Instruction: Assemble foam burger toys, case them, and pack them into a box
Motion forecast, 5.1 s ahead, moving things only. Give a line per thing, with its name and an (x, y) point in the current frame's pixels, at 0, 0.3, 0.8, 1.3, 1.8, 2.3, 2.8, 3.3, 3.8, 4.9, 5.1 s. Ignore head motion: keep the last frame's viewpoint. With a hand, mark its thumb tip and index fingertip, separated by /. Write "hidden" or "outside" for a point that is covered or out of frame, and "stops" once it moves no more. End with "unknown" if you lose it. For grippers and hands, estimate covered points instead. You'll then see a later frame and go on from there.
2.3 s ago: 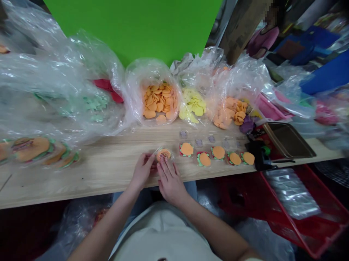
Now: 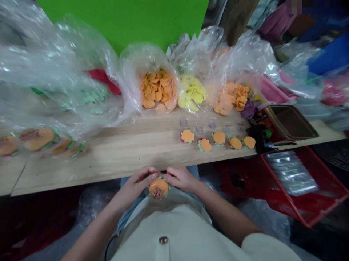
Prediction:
foam burger in clear case: (159, 188) (157, 202) (157, 205) (156, 197) (172, 157) (181, 149) (185, 146) (171, 145) (160, 144) (165, 143) (161, 141)
left hand: (157, 175)/(158, 177) (152, 194)/(153, 196) (153, 198)/(158, 195) (151, 181)/(158, 179) (173, 154)/(174, 147) (188, 147)/(194, 149) (196, 144)/(198, 143) unknown
right hand: (164, 175)/(173, 182) (164, 199)/(167, 199) (164, 199)/(166, 201) (166, 186)/(168, 192) (181, 169)/(176, 178) (198, 159)/(194, 164) (207, 157)/(201, 165) (283, 140)/(284, 143) (279, 152)/(275, 155) (179, 162)/(184, 148) (185, 162)/(181, 163)

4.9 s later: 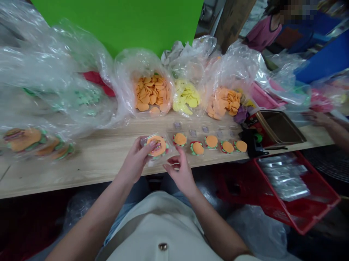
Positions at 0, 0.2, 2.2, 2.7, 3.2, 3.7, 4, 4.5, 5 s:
foam burger in clear case: (156, 146) (153, 143) (25, 140) stops
foam burger in clear case: (180, 139) (180, 139) (180, 139) (171, 142) (163, 145) (162, 155) (157, 163) (159, 156) (159, 144)
left hand: (154, 143)/(153, 140) (153, 142)/(149, 137) (124, 153)/(128, 153) (163, 144)/(164, 146) (158, 144)/(156, 146) (153, 149)/(154, 152) (152, 158)/(156, 152) (158, 153)/(156, 142) (159, 146)/(148, 137)
right hand: (168, 164)/(175, 151) (173, 165)/(170, 165) (187, 122)/(186, 123) (179, 121)/(176, 121) (166, 162)/(162, 147) (160, 137)/(163, 147) (153, 140)/(158, 151) (166, 135)/(168, 148) (173, 134)/(168, 143)

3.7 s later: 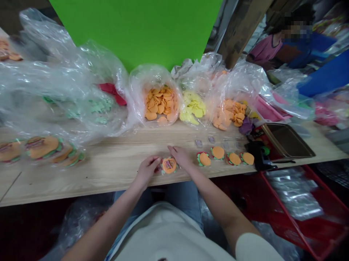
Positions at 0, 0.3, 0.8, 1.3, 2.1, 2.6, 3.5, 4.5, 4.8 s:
foam burger in clear case: (169, 165) (165, 174) (168, 167) (169, 155) (169, 163) (157, 191) (161, 214) (160, 223) (159, 217)
left hand: (162, 160)/(162, 162) (163, 169)/(165, 163) (169, 165)/(165, 153) (170, 158)/(159, 148) (157, 158)/(163, 153) (152, 179)/(152, 180) (151, 211)/(154, 203) (154, 206)/(155, 206) (149, 213)/(153, 203)
right hand: (168, 147)/(170, 157) (162, 150)/(166, 161) (176, 146)/(177, 159) (183, 146)/(177, 154) (182, 158)/(180, 168) (167, 188)/(173, 185) (173, 204)/(174, 210) (168, 204)/(172, 214) (169, 199)/(173, 210)

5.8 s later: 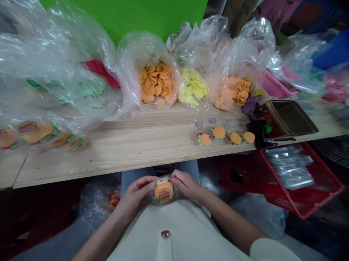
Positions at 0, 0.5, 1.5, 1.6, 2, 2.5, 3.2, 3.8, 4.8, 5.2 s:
foam burger in clear case: (163, 191) (163, 195) (166, 191) (166, 190) (164, 190) (166, 172) (169, 166) (165, 195) (167, 157) (194, 145)
left hand: (155, 183)/(159, 181) (156, 188)/(160, 186) (156, 185)/(156, 185) (159, 184)/(160, 184) (160, 176)/(161, 179) (171, 176)/(168, 164) (156, 163)/(161, 159) (160, 185)/(160, 182) (166, 155)/(167, 147) (192, 141)/(189, 135)
right hand: (171, 180)/(173, 184) (171, 184)/(175, 190) (174, 172)/(177, 183) (170, 174)/(175, 184) (163, 171)/(165, 180) (170, 152)/(172, 163) (181, 162)/(180, 169) (169, 187)/(175, 187) (179, 163)/(176, 169) (202, 155)/(198, 161)

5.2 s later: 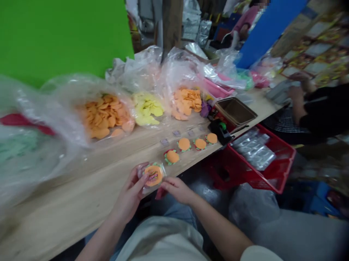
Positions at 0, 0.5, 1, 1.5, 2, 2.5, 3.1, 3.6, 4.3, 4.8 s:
foam burger in clear case: (153, 175) (142, 171) (132, 167) (132, 163) (129, 165) (124, 167) (114, 181) (74, 203) (33, 204) (33, 204)
foam burger in clear case: (172, 156) (172, 156) (172, 156) (172, 156) (172, 156) (172, 156) (172, 156) (172, 156) (172, 156) (165, 158)
right hand: (164, 183)/(164, 189) (231, 130)/(233, 131) (228, 144)/(226, 146) (145, 179)/(150, 155) (141, 181)/(146, 162) (126, 181)/(126, 186) (103, 211)/(100, 215) (105, 231)/(101, 234) (129, 189)/(126, 192) (156, 136)/(156, 135)

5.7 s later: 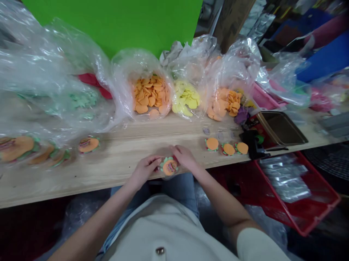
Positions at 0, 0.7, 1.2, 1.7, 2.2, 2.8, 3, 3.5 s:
foam burger in clear case: (169, 167) (163, 180) (168, 166) (158, 201) (160, 215) (159, 202) (159, 205) (159, 209)
left hand: (163, 161)/(164, 160) (162, 185)/(160, 172) (167, 171)/(162, 160) (153, 191)/(157, 187) (156, 198)/(155, 202) (149, 199)/(149, 198) (150, 197)/(151, 198) (150, 199)/(150, 202)
right hand: (172, 148)/(175, 156) (163, 156)/(168, 167) (182, 155)/(180, 165) (164, 186)/(167, 190) (164, 195)/(171, 203) (164, 187)/(171, 197) (165, 190)/(171, 200) (163, 193)/(168, 199)

